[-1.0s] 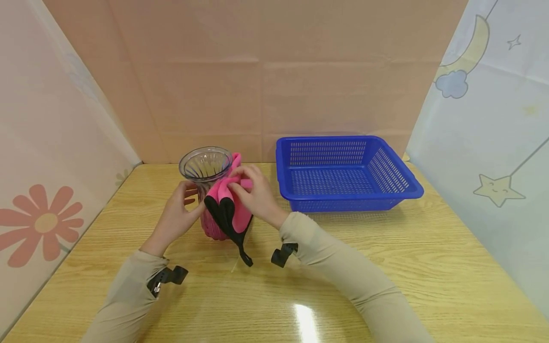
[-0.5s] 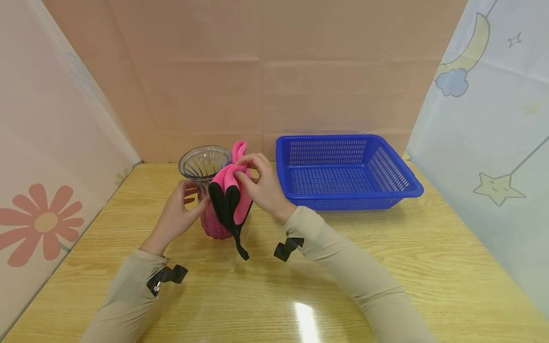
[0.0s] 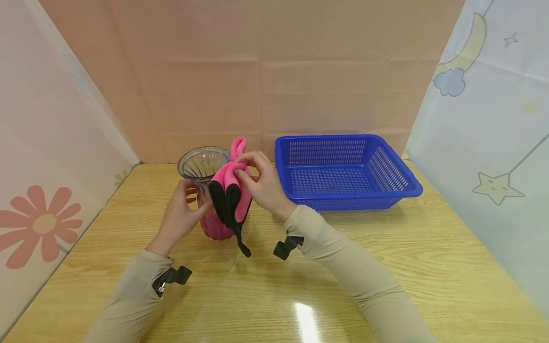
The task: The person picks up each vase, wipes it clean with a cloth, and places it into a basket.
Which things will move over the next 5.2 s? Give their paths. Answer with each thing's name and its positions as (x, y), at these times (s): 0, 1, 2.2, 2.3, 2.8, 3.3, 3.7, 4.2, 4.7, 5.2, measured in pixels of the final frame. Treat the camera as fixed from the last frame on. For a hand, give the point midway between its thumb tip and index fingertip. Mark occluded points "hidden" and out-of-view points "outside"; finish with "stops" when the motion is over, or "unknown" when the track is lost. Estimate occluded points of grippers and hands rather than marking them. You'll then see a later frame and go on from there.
pink and black cloth: (232, 195) (232, 200) (236, 213) (236, 214) (238, 218) (240, 221) (241, 221) (237, 217) (234, 210) (231, 201)

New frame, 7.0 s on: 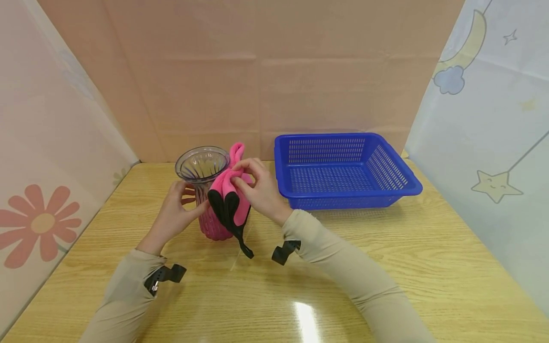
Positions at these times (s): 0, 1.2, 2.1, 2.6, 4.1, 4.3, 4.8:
pink and black cloth: (232, 196) (229, 204) (234, 214) (237, 217) (232, 209) (229, 203) (230, 196)
right hand: (233, 175) (227, 185) (232, 196) (236, 201) (230, 191) (228, 185) (233, 175)

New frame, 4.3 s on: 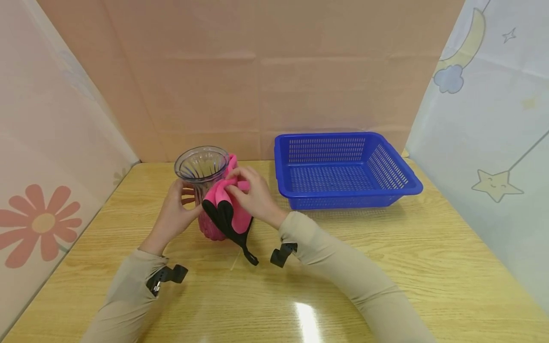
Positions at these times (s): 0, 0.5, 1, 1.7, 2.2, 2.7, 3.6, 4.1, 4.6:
pink and black cloth: (229, 203) (230, 195) (233, 189) (232, 196) (231, 198) (231, 200) (229, 205) (231, 209) (233, 212)
right hand: (228, 185) (233, 175) (237, 168) (235, 175) (232, 178) (231, 179) (227, 186) (228, 190) (230, 194)

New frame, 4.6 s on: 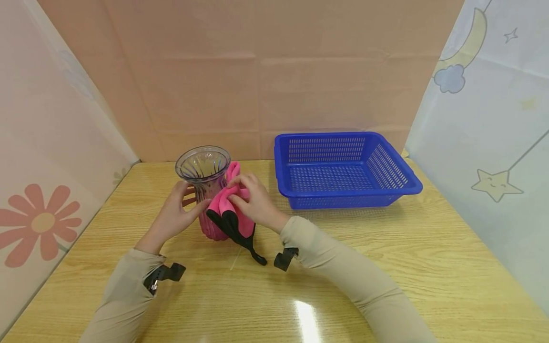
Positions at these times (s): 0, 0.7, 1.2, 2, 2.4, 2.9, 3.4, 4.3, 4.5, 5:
pink and black cloth: (232, 212) (236, 215) (237, 218) (238, 218) (236, 214) (232, 207) (231, 196) (231, 199) stops
right hand: (230, 193) (234, 199) (236, 201) (237, 202) (235, 198) (230, 188) (234, 176) (232, 178) (231, 179) (228, 183)

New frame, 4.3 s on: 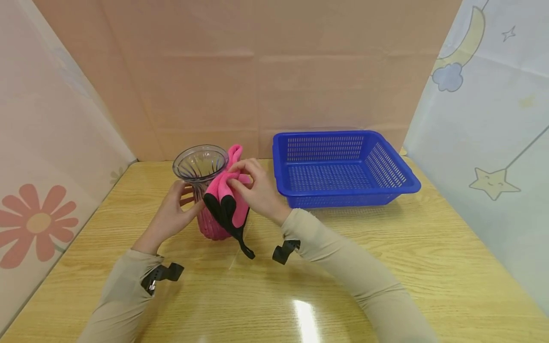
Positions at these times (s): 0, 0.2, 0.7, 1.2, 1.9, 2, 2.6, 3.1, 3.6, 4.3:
pink and black cloth: (229, 198) (228, 200) (227, 202) (228, 206) (231, 211) (232, 212) (235, 217) (235, 216) (229, 205) (230, 190)
right hand: (230, 177) (229, 179) (226, 183) (226, 187) (229, 193) (229, 194) (233, 200) (234, 199) (228, 188) (235, 169)

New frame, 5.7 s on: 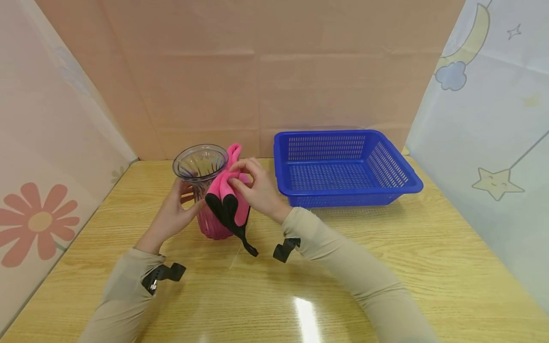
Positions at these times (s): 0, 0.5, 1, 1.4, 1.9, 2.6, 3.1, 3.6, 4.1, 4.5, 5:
pink and black cloth: (230, 197) (230, 201) (232, 207) (234, 213) (237, 217) (234, 211) (229, 199) (230, 188) (230, 193) (229, 199) (231, 205)
right hand: (231, 177) (229, 182) (232, 189) (235, 195) (236, 199) (231, 193) (227, 181) (235, 168) (233, 172) (229, 179) (230, 187)

